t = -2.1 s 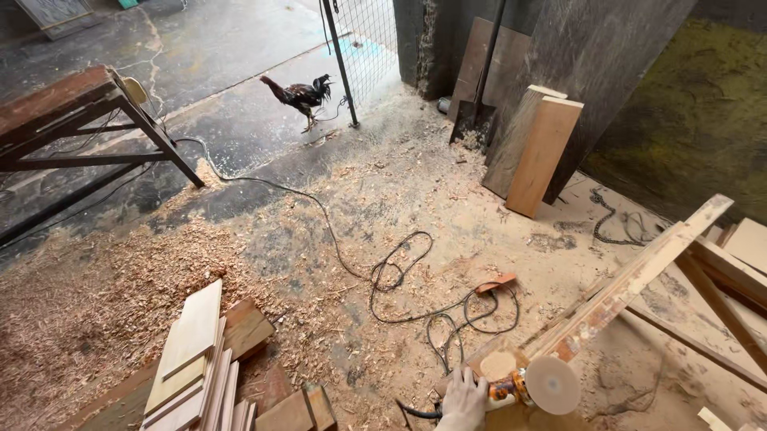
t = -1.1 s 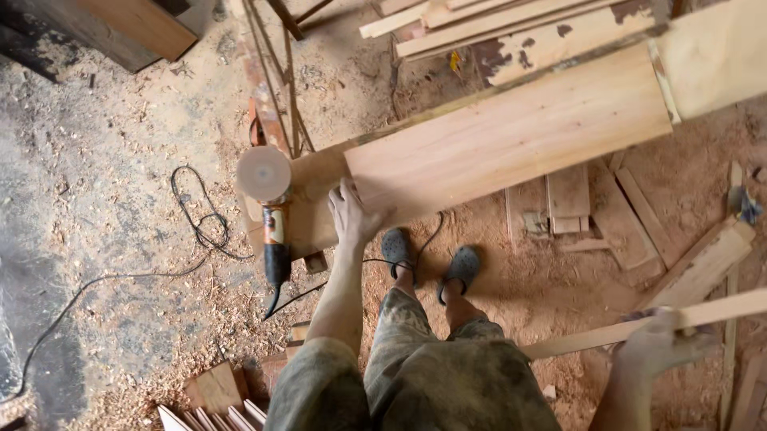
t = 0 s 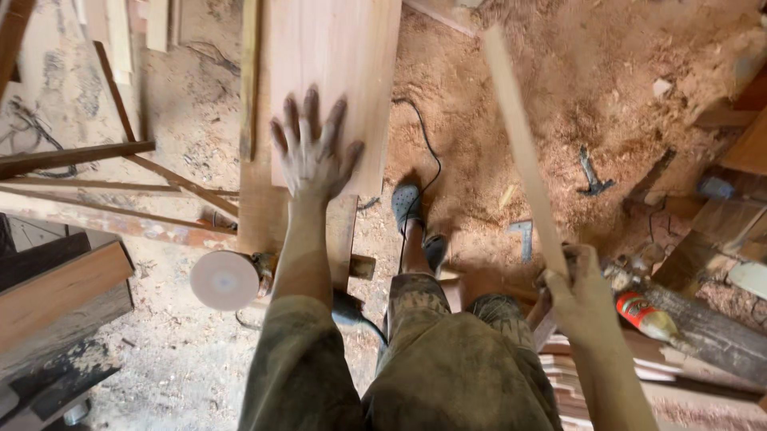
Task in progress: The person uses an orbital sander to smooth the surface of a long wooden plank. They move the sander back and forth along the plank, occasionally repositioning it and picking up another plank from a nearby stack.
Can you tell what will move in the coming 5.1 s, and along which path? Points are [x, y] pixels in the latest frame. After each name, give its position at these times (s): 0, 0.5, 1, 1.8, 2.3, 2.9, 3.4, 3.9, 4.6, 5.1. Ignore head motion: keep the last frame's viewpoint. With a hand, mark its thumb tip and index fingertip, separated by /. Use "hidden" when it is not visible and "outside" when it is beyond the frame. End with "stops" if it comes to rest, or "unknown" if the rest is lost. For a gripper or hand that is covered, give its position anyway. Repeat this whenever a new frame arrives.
thin pale wooden strip: [533, 198] [425, 248] [382, 254] [365, 259] [378, 235] [384, 187] [430, 93] outside outside outside
left hand: [365, 141]/[342, 95] [364, 137]/[314, 100] [358, 133]/[327, 98] [372, 142]/[344, 99] [371, 140]/[345, 99] [374, 145]/[346, 101] [380, 153]/[353, 107] [397, 168]/[354, 103] [364, 150]/[321, 98] [499, 75]/[502, 72]
right hand: [549, 271]/[558, 257] [452, 352]/[459, 318] [415, 382]/[425, 350] [391, 368]/[400, 338] [403, 302]/[407, 283] [396, 221]/[398, 207] [413, 92]/[414, 79] outside outside outside

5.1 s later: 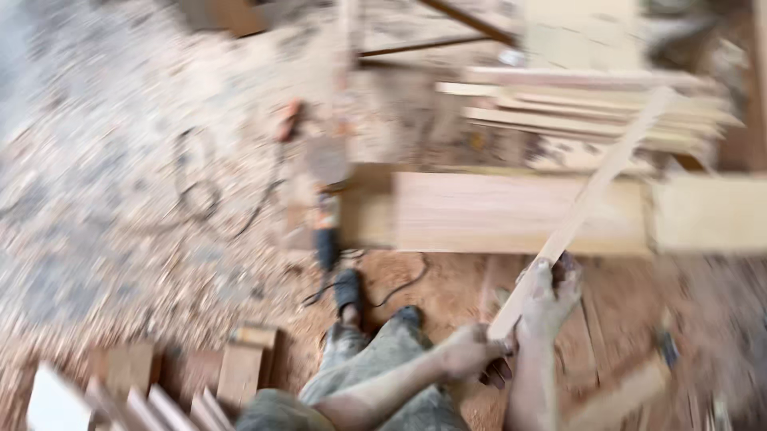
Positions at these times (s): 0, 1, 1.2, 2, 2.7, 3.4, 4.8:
thin pale wooden strip: [575, 218] [140, 276] [150, 292] [150, 292] [150, 292] [184, 291] [278, 174]
left hand: [502, 336]/[500, 338] [152, 305]/[156, 314] [247, 274]/[239, 277] [360, 328]/[344, 343] [244, 320]/[249, 324] [227, 319]/[230, 322] [305, 177]/[308, 160]
right hand: [540, 264]/[550, 254] [436, 263]/[438, 250] [455, 269]/[458, 259] [493, 161]/[491, 157] [298, 283]/[298, 274] [201, 294]/[200, 285] [447, 256]/[447, 234]

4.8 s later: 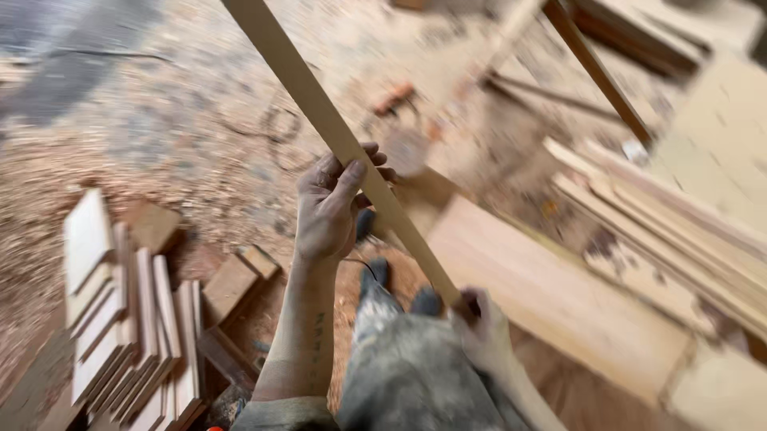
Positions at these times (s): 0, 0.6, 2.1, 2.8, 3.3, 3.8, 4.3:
wide pinkish wooden plank: [554, 297] [538, 297] [553, 291] [537, 288] [528, 287] [516, 283] [558, 299]
thin pale wooden strip: [348, 150] [563, 258] [604, 317] [561, 282] [544, 277] [498, 252] [699, 245]
left hand: [366, 172]/[377, 157] [476, 248]/[433, 213] [493, 242]/[474, 215] [486, 245]/[466, 226] [482, 246]/[464, 227] [482, 244]/[468, 214] [499, 212]/[475, 195]
right hand: [453, 309]/[465, 289] [582, 320]/[591, 313] [638, 351]/[651, 348] [611, 327]/[604, 308] [591, 321]/[583, 310] [537, 283]/[536, 277] [676, 298]/[682, 294]

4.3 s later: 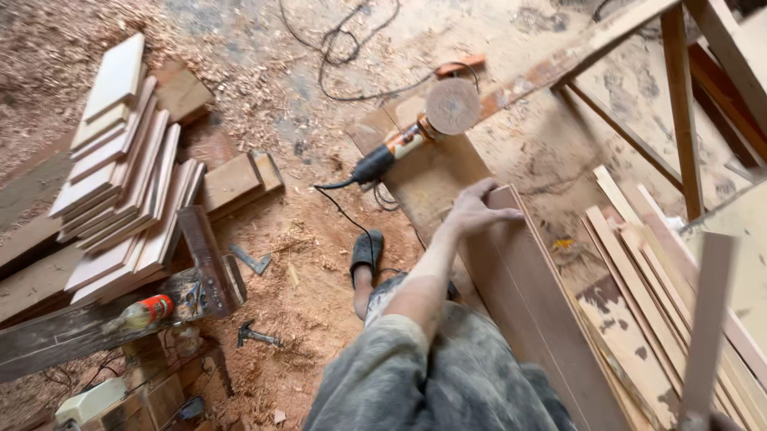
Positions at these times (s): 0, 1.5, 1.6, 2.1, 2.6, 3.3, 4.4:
wide pinkish wooden plank: [539, 323] [527, 320] [528, 316] [527, 346] [528, 353] [543, 328] [546, 340]
thin pale wooden strip: [707, 335] [573, 295] [587, 325] [512, 410] [531, 323] [547, 301] [630, 401]
left hand: [523, 215]/[506, 189] [495, 204]/[468, 196] [489, 203]/[459, 196] [452, 204]/[443, 223] [456, 216]/[460, 226] [455, 207]/[464, 215] [456, 209]/[455, 215]
right hand: [654, 376]/[661, 375] [603, 361]/[611, 354] [605, 397]/[613, 392] outside [578, 370]/[567, 340] [568, 331]/[562, 313] [637, 407]/[641, 394]

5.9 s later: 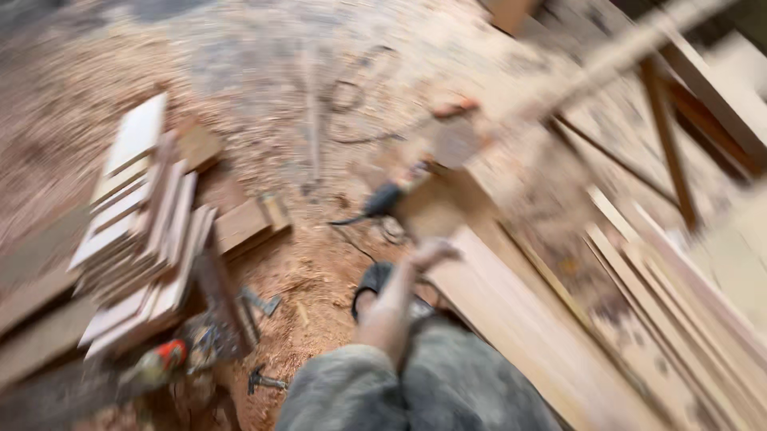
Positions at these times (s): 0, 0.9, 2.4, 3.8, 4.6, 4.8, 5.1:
orange and black disc sander: [416, 171] [416, 171] [416, 171] [508, 317] outside outside [516, 422]
wide pinkish wooden plank: [533, 341] [545, 353] [554, 346] stops
thin pale wooden strip: hidden hidden [660, 335] [533, 358] stops
left hand: [473, 245]/[476, 244] [471, 257]/[445, 227] [394, 244]/[384, 231] [473, 357]/[483, 339] outside/[476, 428] [464, 303]/[486, 283] [461, 287]/[474, 284]
right hand: [636, 394]/[659, 402] outside [664, 311]/[679, 308] [507, 327]/[509, 309] outside outside [481, 423]/outside

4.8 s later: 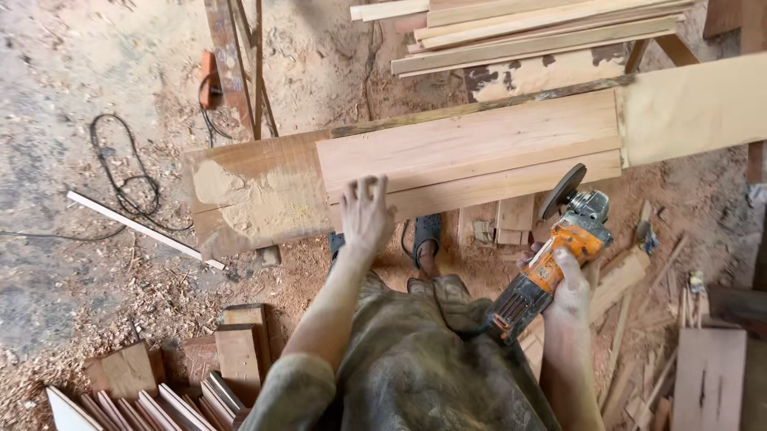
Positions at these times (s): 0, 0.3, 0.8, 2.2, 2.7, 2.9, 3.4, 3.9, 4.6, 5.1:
orange and black disc sander: [555, 257] [505, 251] [456, 221] [535, 187] [430, 221] [487, 209] [659, 167] [656, 267] [613, 262] [495, 214]
thin pale wooden strip: [473, 171] [473, 171] [484, 172] [471, 182] [470, 179] [451, 185] [457, 180] [455, 177] [432, 182] [439, 190]
left hand: [393, 209]/[384, 177] [376, 205]/[379, 191] [377, 210]/[374, 200] [375, 209]/[370, 208] [369, 211]/[367, 204] [375, 210]/[365, 201] [378, 202]/[355, 199] [489, 174]/[483, 160] [423, 179]/[426, 181] [427, 192]/[425, 181]
right hand: [559, 252]/[569, 236] [497, 257]/[533, 230] [447, 252]/[479, 213] [511, 205]/[555, 176] [424, 247]/[454, 208] [467, 230]/[504, 199] [623, 176]/[681, 160] [617, 271]/[659, 263] [574, 267]/[615, 256] [475, 236]/[518, 203]

